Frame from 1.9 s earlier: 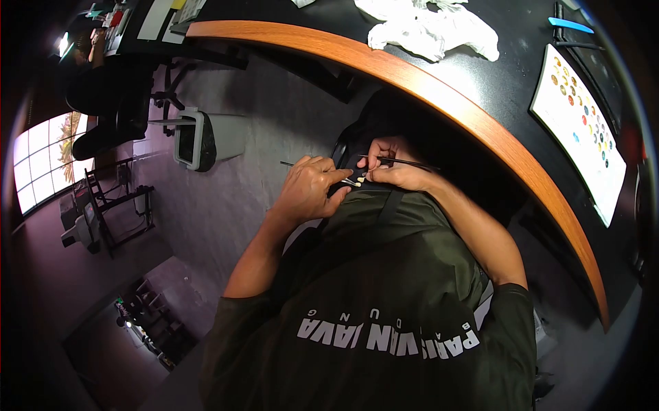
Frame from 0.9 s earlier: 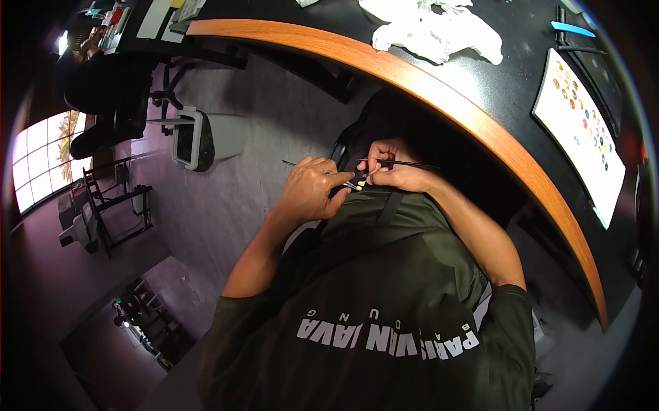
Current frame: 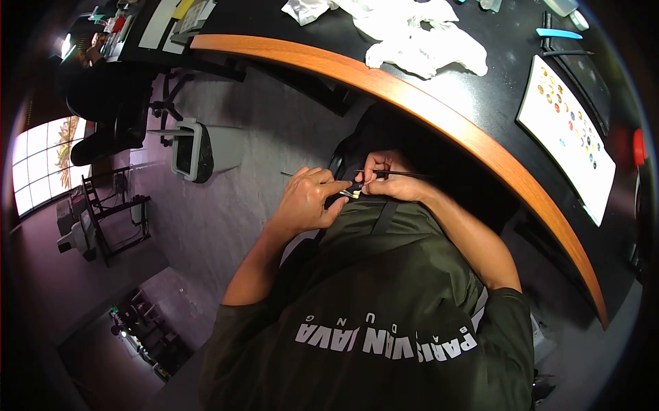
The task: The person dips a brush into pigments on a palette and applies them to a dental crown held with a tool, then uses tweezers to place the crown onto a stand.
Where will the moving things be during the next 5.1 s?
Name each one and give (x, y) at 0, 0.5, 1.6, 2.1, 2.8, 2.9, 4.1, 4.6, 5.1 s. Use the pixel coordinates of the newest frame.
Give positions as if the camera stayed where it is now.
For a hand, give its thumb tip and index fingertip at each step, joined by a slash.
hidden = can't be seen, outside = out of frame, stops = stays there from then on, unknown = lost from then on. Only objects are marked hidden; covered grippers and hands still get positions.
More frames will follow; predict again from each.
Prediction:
thin black paintbrush: (394, 173) (448, 257) hidden (610, 135) (603, 137) (604, 139) (627, 143) (629, 180) (629, 189)
metal crown-holding tool: (341, 191) (317, 194) (546, 44) (544, 19) (546, 27) (547, 28) (544, 37) (551, 36) (553, 50)
ivory dental crown: (354, 196) (332, 199) (554, 61) (557, 40) (560, 47) (559, 48) (558, 60) (576, 86) (578, 103)
tooth shade tab on a metal stem: (357, 192) (386, 242) (600, 82) stops
left hand: (344, 200)/(347, 185) (314, 201)/(328, 183) (525, 29)/(529, 23) (522, 7)/outside (520, 13)/(521, 0) (521, 13)/(522, 1) (527, 28)/(536, 25) (556, 63)/(578, 60) (556, 79)/(578, 72)
right hand: (363, 190)/(369, 180) (422, 247)/(427, 246) unknown

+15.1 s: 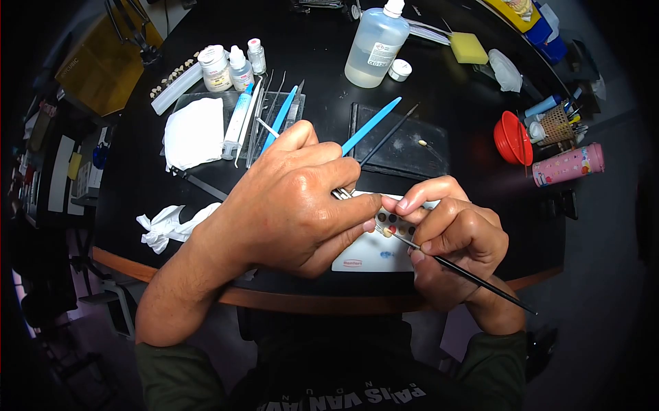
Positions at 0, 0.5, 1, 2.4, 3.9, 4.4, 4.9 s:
thin black paintbrush: (464, 273) (458, 284) (461, 286) (456, 285) (464, 285) (465, 284) (476, 269)
left hand: (357, 225)/(370, 206) (364, 223)/(379, 203) (363, 223)/(380, 203) (356, 224)/(372, 202) (360, 223)/(381, 198) stops
right hand: (412, 244)/(431, 251) (413, 247)/(435, 263) (415, 249)/(437, 264) (408, 245)/(432, 258) (416, 249)/(440, 262) (416, 251)/(438, 262) (420, 242)/(442, 250)

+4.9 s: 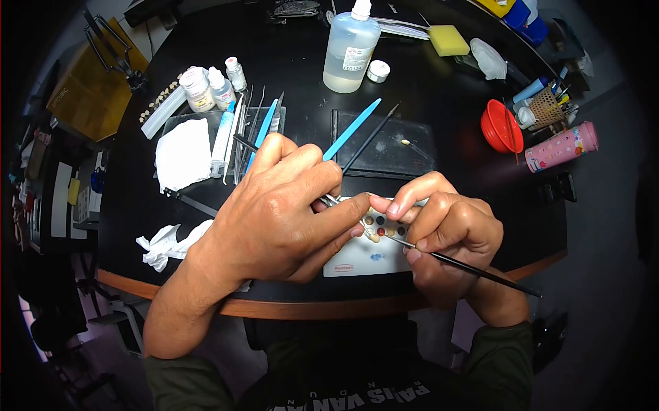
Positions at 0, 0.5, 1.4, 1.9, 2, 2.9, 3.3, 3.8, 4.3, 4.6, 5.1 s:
thin black paintbrush: (463, 266) (456, 272) (455, 277) (456, 277) (456, 277) (458, 277) (460, 278) (453, 281) stops
right hand: (404, 242)/(425, 250) (402, 245)/(422, 254) (402, 249)/(422, 258) (405, 249)/(421, 257) (406, 251)/(423, 258) (405, 253)/(423, 258) (408, 252)/(428, 259) (399, 252)/(421, 262) stops

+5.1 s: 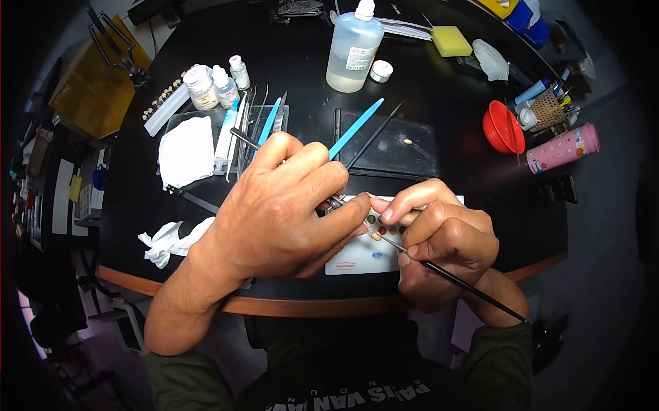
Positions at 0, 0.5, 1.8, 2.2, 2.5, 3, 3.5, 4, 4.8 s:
thin black paintbrush: (454, 279) (453, 280) (467, 265) (459, 281) (457, 284) (458, 282) (467, 272) stops
left hand: (350, 225)/(363, 202) (350, 225)/(364, 204) (349, 234)/(372, 204) (357, 230)/(370, 205) (356, 224)/(366, 204) (354, 222)/(366, 204) (361, 226)/(368, 206) (361, 233)/(377, 206) (369, 233)/(373, 214)
right hand: (400, 249)/(422, 258) (400, 249)/(421, 258) (409, 242)/(429, 249) (409, 251)/(429, 262) (403, 252)/(427, 264) (406, 250)/(429, 263) (414, 246)/(434, 252) (418, 243)/(434, 253) (416, 248)/(432, 254)

